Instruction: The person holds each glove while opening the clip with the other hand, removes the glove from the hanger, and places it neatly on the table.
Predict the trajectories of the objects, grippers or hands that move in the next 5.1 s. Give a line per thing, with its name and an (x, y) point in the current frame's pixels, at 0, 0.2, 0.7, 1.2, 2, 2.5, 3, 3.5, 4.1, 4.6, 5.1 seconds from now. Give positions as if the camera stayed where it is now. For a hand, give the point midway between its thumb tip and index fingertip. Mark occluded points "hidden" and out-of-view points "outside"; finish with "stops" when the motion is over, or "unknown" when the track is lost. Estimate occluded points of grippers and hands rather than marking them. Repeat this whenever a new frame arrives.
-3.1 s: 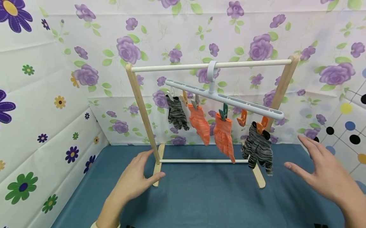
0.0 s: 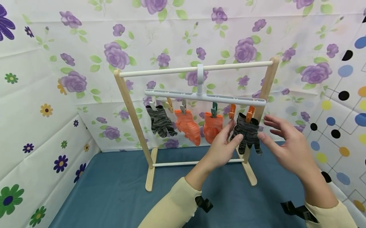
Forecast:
grey striped glove: (247, 132) (249, 129) (249, 130) (253, 136) (253, 142) (252, 143) (251, 144) (251, 144) (251, 145) (251, 147) (250, 149)
left hand: (234, 126) (236, 123) (241, 120) (245, 125) (246, 130) (245, 131) (245, 131) (244, 131) (244, 132) (243, 135) (242, 139)
right hand: (257, 125) (258, 120) (257, 120) (257, 117) (247, 118) (246, 116) (245, 116) (246, 114) stops

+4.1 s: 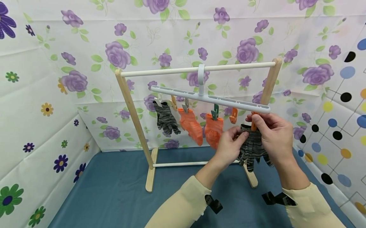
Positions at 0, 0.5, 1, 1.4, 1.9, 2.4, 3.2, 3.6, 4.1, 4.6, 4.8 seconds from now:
grey striped glove: (253, 146) (253, 148) (252, 150) (250, 153) (246, 154) (236, 155) (216, 156) (204, 156) (190, 157) (174, 158) (167, 159)
left hand: (245, 133) (245, 136) (243, 140) (242, 143) (238, 144) (227, 145) (208, 146) (197, 146) (183, 147) (166, 148) (159, 148)
right hand: (248, 114) (249, 114) (249, 113) (250, 114) (249, 115) (250, 115) (250, 116) (250, 118) (250, 122) (250, 129) (249, 131)

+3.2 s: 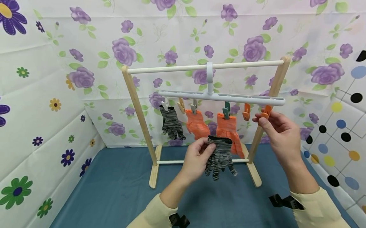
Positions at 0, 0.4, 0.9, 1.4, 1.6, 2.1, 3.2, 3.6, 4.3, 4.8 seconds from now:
grey striped glove: (220, 155) (208, 155) (195, 154) (179, 155) (172, 156) (152, 159) (125, 169) (123, 175) (118, 182) (117, 184)
left hand: (212, 144) (201, 144) (187, 145) (171, 145) (163, 146) (145, 147) (118, 155) (115, 159) (113, 166) (113, 169)
right hand: (256, 116) (256, 117) (256, 122) (255, 129) (255, 131) (254, 136) (254, 150) (254, 154) (248, 159) (246, 159)

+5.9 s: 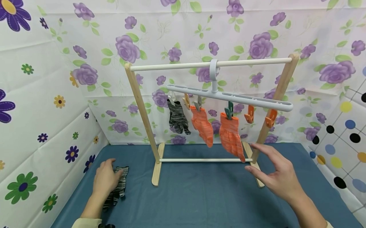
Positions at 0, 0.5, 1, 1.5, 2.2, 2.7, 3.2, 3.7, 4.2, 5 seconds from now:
left hand: (119, 163) (132, 154) (151, 148) (178, 139) (208, 127) (217, 120) (220, 120) (222, 123) (223, 125) (223, 126)
right hand: (245, 156) (242, 152) (241, 150) (242, 149) (242, 147) (240, 144) (235, 138) (230, 133) (229, 126) (226, 111)

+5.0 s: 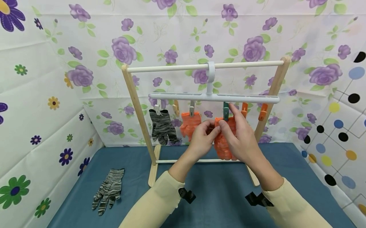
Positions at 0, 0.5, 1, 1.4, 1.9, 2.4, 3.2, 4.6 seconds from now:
orange glove: (224, 141) (224, 142) (225, 143) (226, 145) (225, 148) (223, 151) (212, 154) (185, 156)
left hand: (218, 126) (217, 128) (217, 129) (218, 131) (215, 135) (213, 138) (202, 140) (176, 143)

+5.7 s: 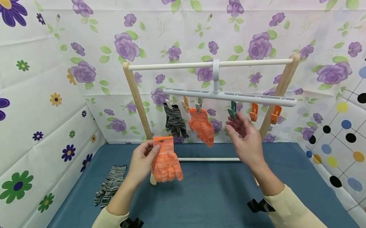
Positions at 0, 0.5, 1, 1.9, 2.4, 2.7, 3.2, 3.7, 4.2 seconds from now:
orange glove: (166, 160) (154, 164) (144, 172) (138, 181) (138, 185) (138, 186) (139, 187) stops
left hand: (159, 144) (149, 147) (140, 152) (137, 160) (137, 164) (138, 165) (138, 167) (137, 165) (139, 162)
right hand: (227, 119) (227, 128) (225, 140) (224, 160) (225, 168) (226, 171) (226, 174) (229, 176) (230, 174)

